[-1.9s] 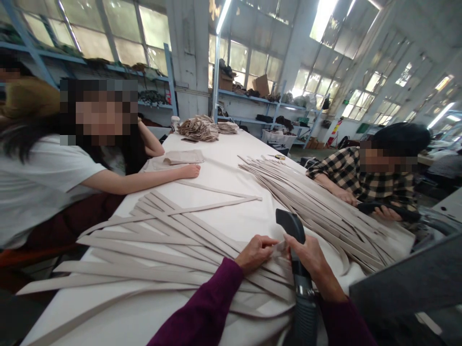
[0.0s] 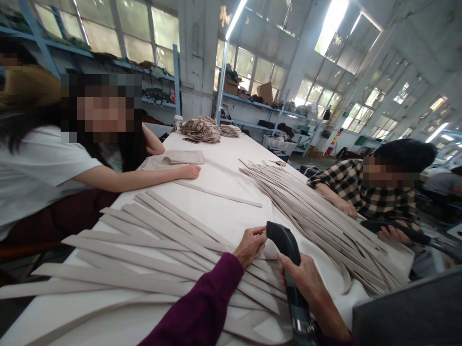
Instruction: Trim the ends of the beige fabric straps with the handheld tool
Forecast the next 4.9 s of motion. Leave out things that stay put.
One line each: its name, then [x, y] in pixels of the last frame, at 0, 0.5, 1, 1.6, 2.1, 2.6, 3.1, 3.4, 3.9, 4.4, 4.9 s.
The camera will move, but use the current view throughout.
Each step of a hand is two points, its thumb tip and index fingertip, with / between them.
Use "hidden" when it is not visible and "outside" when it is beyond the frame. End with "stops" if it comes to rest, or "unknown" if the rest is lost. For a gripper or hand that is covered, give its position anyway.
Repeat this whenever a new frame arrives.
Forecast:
black handheld thread trimmer with hose: [290, 261] [294, 262] [301, 256] [307, 264] [290, 262] [294, 257] [285, 256] [288, 246] [286, 255] [285, 249] [286, 249]
left hand: [271, 238]/[274, 228] [271, 237]/[272, 226] [267, 246]/[273, 238] [263, 243]/[264, 249] [269, 242]/[273, 224] [267, 243]/[271, 223] [266, 244]/[272, 222] [268, 245]/[272, 222] [268, 245]/[272, 222] [266, 242]/[270, 221] [266, 241]/[268, 219]
right hand: [278, 250]/[283, 266] [283, 253]/[287, 271] [288, 244]/[293, 260] [294, 252]/[299, 269] [277, 249]/[282, 265] [281, 247]/[286, 262] [272, 244]/[277, 261] [275, 238]/[279, 253] [273, 243]/[278, 258] [272, 241]/[277, 256] [274, 241]/[279, 253]

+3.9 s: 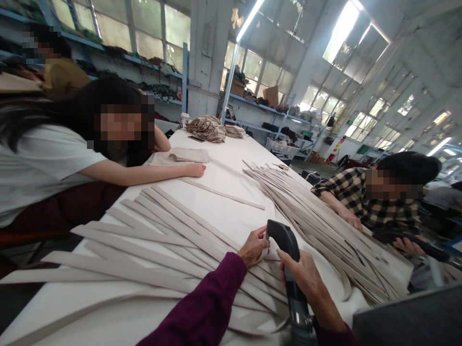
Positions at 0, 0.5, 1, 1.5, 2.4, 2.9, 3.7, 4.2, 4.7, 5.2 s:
black handheld thread trimmer with hose: [290, 258] [290, 252] [290, 251] [288, 250] [287, 255] [293, 248] [289, 244] [288, 245] [291, 255] [295, 253]
right hand: [278, 245]/[282, 260] [277, 243]/[281, 258] [279, 243]/[283, 255] [276, 242]/[281, 252] [274, 248]/[279, 260] [282, 237]/[285, 252] [278, 233]/[282, 246] [276, 236]/[280, 250] [280, 246]/[284, 262] [282, 244]/[287, 259]

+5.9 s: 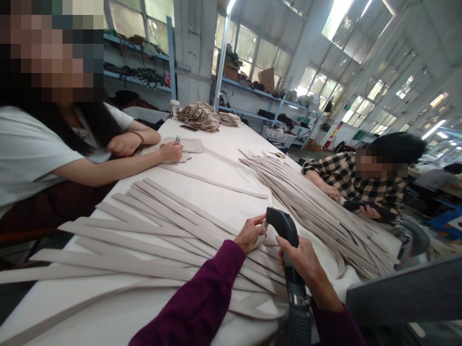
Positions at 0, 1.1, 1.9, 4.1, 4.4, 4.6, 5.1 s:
black handheld thread trimmer with hose: [289, 244] [316, 242] [325, 243] hidden hidden [302, 232] [295, 235]
beige fabric strap: [212, 183] [212, 183] [219, 190] [213, 216] [218, 217] [215, 211] [218, 211]
right hand: [277, 235]/[280, 248] [305, 227]/[308, 237] [313, 237]/[316, 253] unknown

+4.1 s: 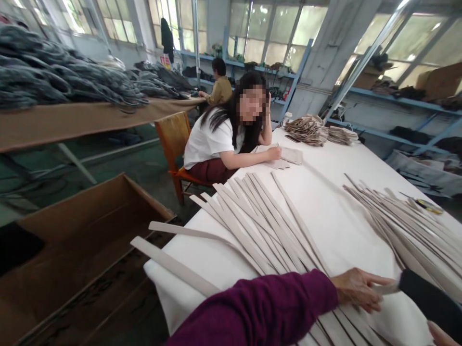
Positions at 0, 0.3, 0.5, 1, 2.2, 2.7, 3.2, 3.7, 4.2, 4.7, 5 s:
beige fabric strap: [306, 235] [322, 242] [337, 237] [348, 242] [348, 241] [351, 240] [351, 241] [365, 248] [363, 247] [354, 240] [350, 238]
left hand: [389, 309]/[395, 283] [391, 310]/[403, 290] [397, 311]/[413, 290] [402, 315]/[407, 282] [399, 313]/[410, 287] [403, 314]/[416, 292] [402, 311]/[410, 301] [398, 308]/[403, 301] [409, 309]/[410, 297] [402, 308]/[403, 281] [402, 310]/[403, 279]

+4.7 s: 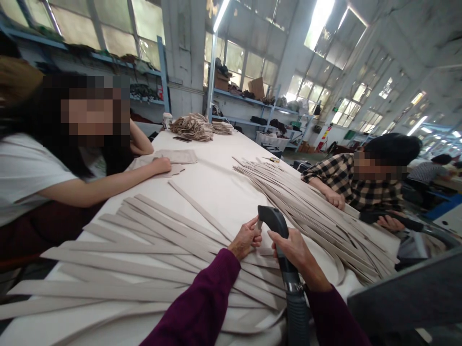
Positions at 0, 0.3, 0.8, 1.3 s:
black handheld thread trimmer with hose: [281, 240] [283, 243] [288, 232] [288, 233]
left hand: [265, 233]/[264, 214] [265, 234]/[264, 214] [267, 234]/[266, 215] [268, 234]/[272, 227]
right hand: [269, 230]/[273, 240] [271, 230]/[275, 240] [276, 225]/[281, 236] [277, 224]/[282, 234]

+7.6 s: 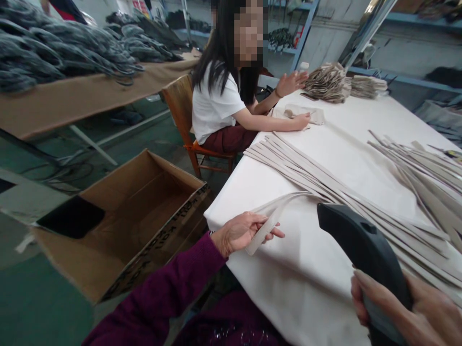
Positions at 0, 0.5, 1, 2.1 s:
black handheld thread trimmer with hose: hidden hidden [325, 290] [349, 266]
beige fabric strap: [307, 194] [314, 200] stops
left hand: [270, 218]/[280, 228] [272, 236]/[281, 244] [273, 247]/[277, 259] [280, 251]/[283, 233]

